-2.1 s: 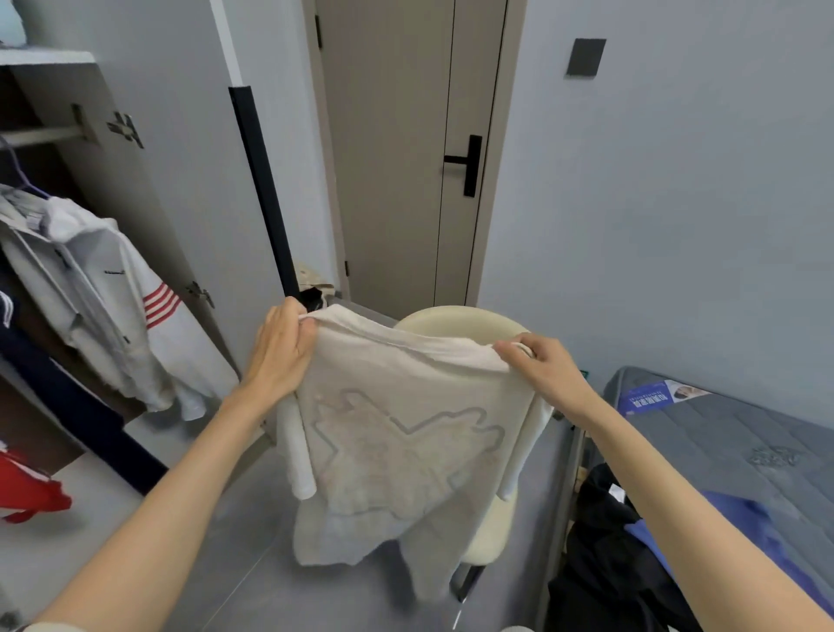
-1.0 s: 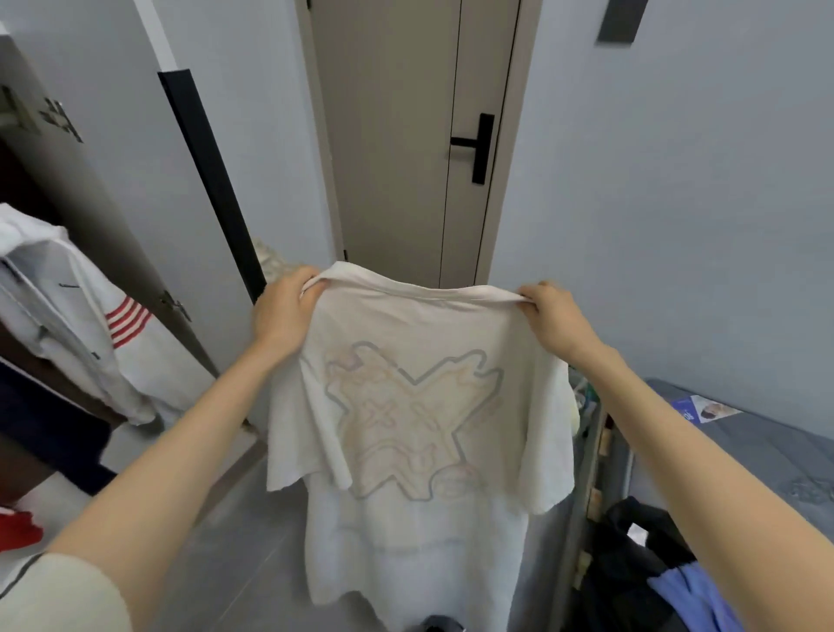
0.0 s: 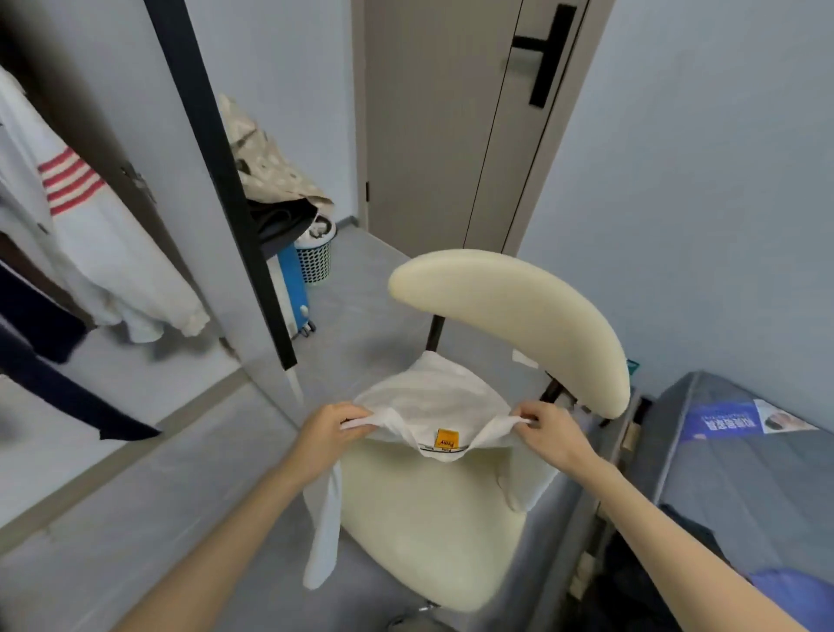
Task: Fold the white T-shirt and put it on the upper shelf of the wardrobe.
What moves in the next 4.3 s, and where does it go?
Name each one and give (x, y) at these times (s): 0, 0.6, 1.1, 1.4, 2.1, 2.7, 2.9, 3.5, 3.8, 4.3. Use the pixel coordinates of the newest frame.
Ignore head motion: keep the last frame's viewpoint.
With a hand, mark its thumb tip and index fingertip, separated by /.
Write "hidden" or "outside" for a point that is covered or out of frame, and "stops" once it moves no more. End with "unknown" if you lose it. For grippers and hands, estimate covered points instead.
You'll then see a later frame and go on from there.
white T-shirt: (433, 407) (437, 497) (442, 504) (434, 499) (424, 501) (436, 518) (443, 501) (438, 481) (440, 496) (436, 503)
left hand: (373, 429)/(379, 428) (411, 573)/(411, 578) (382, 596)/(391, 585) (365, 583)/(364, 578) (313, 557)/(329, 540) (374, 541)/(384, 536) (399, 568)/(422, 545) (371, 570)/(376, 541) (361, 588)/(365, 568) (365, 530)/(364, 507)
right hand: (518, 428)/(514, 433) (526, 556)/(531, 560) (480, 558)/(467, 550) (421, 563)/(405, 560) (401, 553)/(388, 551) (466, 524)/(455, 511) (497, 512)/(489, 498) (418, 497)/(421, 494) (468, 506)/(465, 502) (405, 465)/(400, 447)

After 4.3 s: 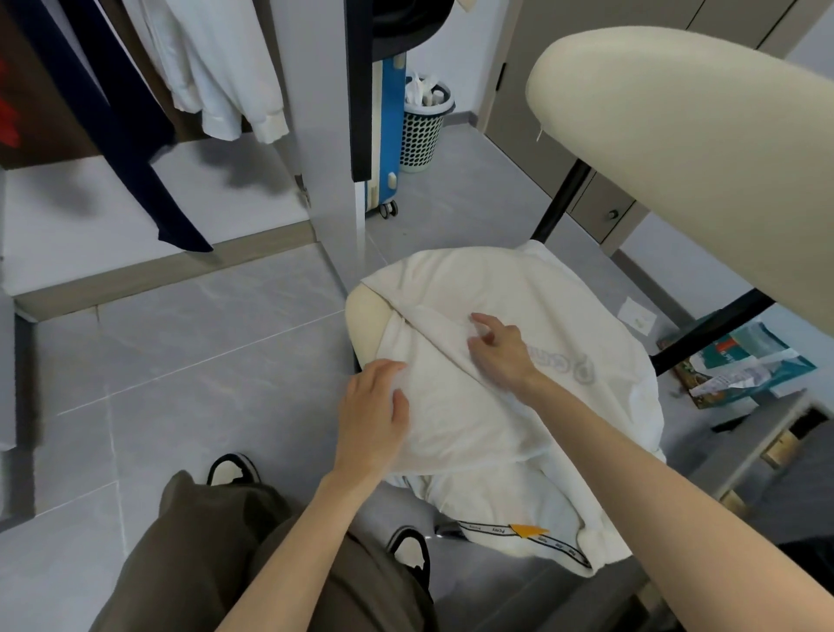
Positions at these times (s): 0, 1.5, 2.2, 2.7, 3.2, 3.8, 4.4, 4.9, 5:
white T-shirt: (502, 397) (498, 377) (511, 382) (556, 394) (543, 385) (508, 380) (507, 374) (495, 373) (497, 376)
left hand: (396, 390)/(403, 362) (442, 364)/(433, 325) (591, 480)/(599, 437) (595, 474)/(597, 430) (545, 438)/(548, 433) (553, 431)/(522, 395) (551, 412)/(552, 402) (499, 415)/(490, 385) (495, 417)/(490, 386)
right hand: (472, 337)/(471, 317) (512, 380)/(508, 377) (638, 465)/(624, 473) outside (629, 506)/(615, 454) (662, 407)/(650, 382) (630, 316)/(622, 311) (614, 413)/(638, 421) (622, 426)/(639, 430)

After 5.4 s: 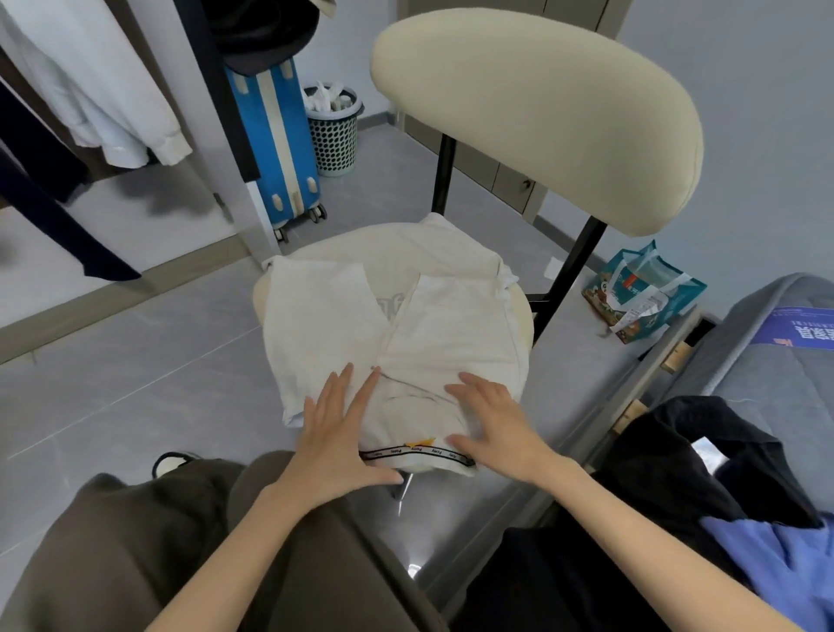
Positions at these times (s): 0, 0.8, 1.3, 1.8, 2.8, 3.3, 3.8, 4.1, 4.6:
white T-shirt: (397, 339) (383, 338) (384, 336) (388, 358) (382, 305) stops
left hand: (408, 474)/(375, 367) (368, 444)/(357, 378) (305, 417)/(339, 369) (353, 443)/(353, 424) (285, 259)/(315, 208) (303, 355)/(286, 360) (235, 338)/(226, 317) (292, 341)/(275, 297) (419, 362)/(417, 324)
right hand: (448, 437)/(448, 381) (457, 395)/(454, 402) (452, 428)/(454, 421) (494, 446)/(475, 445) (454, 254)/(442, 232) (399, 370)/(398, 342) (394, 377)/(393, 347) (463, 356)/(464, 335) (503, 318)/(504, 334)

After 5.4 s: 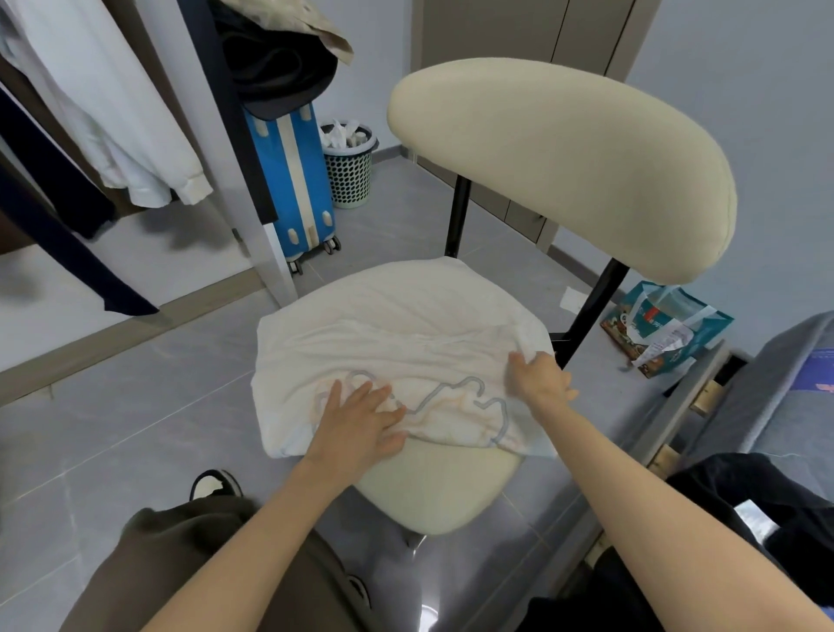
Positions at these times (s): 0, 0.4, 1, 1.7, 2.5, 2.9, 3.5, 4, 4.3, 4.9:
white T-shirt: (407, 362) (402, 356) (405, 358) (406, 357) (415, 437) (418, 475) (410, 400) (412, 377) (412, 380) (409, 371)
left hand: (402, 425)/(406, 398) (419, 397)/(421, 361) (407, 417)/(396, 367) (350, 412)/(365, 404) (283, 474)/(285, 474) (166, 476)/(208, 427) (251, 318)/(273, 285) (369, 329)/(384, 282) (379, 343)/(376, 316) (299, 378)/(279, 364)
right hand: (518, 352)/(528, 363) (529, 333)/(548, 313) (456, 393)/(452, 357) (484, 420)/(471, 429) (520, 495)/(562, 504) (546, 481)/(632, 523) (554, 338)/(537, 323) (465, 334)/(467, 305) (460, 360)/(469, 332) (399, 375)/(397, 349)

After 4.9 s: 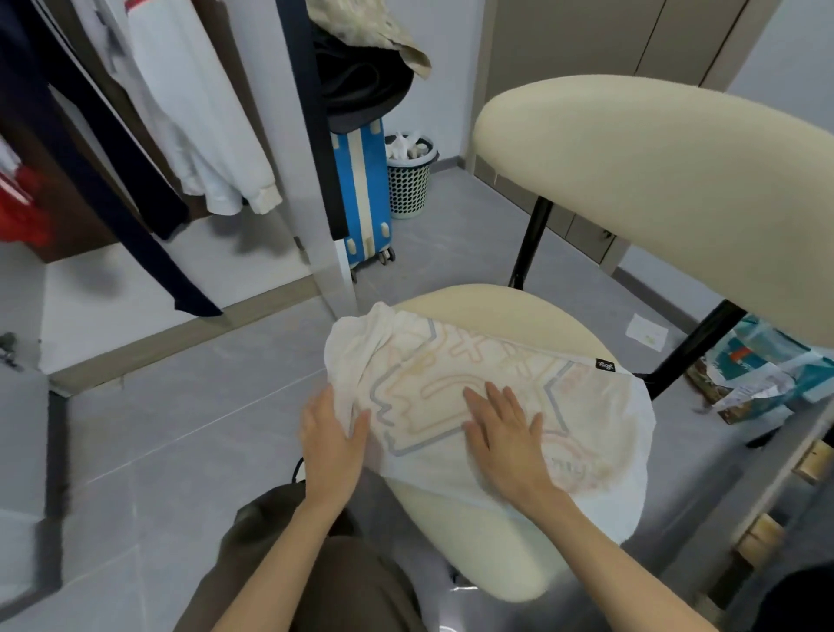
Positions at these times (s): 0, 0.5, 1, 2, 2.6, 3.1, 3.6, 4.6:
white T-shirt: (482, 410) (478, 418) (463, 424) (447, 415) (444, 420) (466, 412) (530, 442) (526, 436)
left hand: (367, 408)/(346, 391) (339, 431)/(338, 435) (261, 410)/(268, 416) (304, 402)/(309, 409) (323, 416)/(317, 413) (334, 364)/(332, 342) (487, 449)/(493, 422) (482, 532)/(497, 472)
right hand: (472, 415)/(469, 385) (395, 447)/(395, 406) (376, 475)/(394, 413) (373, 312)/(384, 307) (361, 318)/(373, 310) (429, 274)/(431, 273) (559, 382)/(582, 391) (529, 403)/(563, 371)

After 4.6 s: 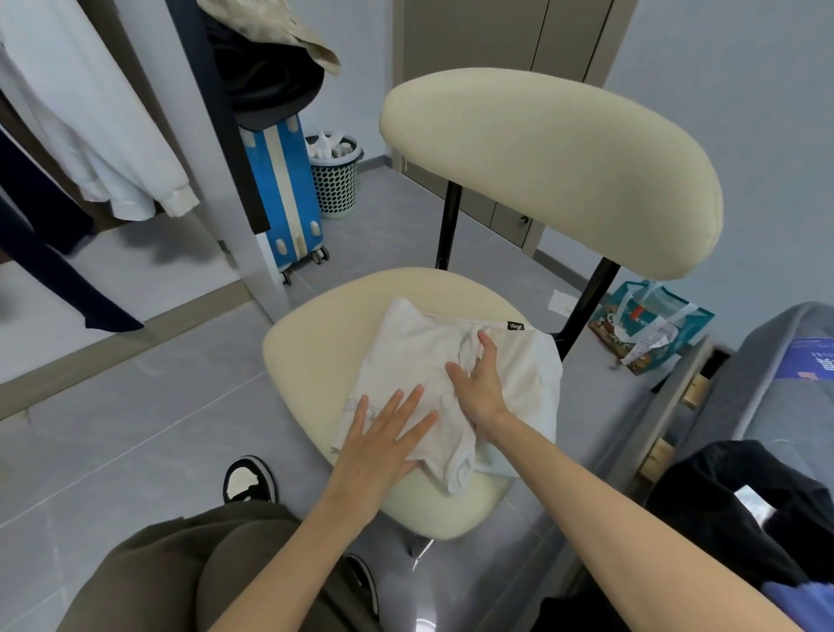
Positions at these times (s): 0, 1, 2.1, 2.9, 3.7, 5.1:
white T-shirt: (450, 391) (453, 384) (418, 374) (444, 373) (435, 374) hidden
left hand: (418, 481)/(426, 426) (382, 376)/(365, 365) (392, 318)/(392, 292) (405, 366)/(400, 338) (411, 338)/(399, 317) unknown
right hand: (450, 361)/(478, 331) (444, 387)/(458, 350) (490, 316)/(477, 308) (483, 369)/(493, 362) (447, 344)/(467, 328) unknown

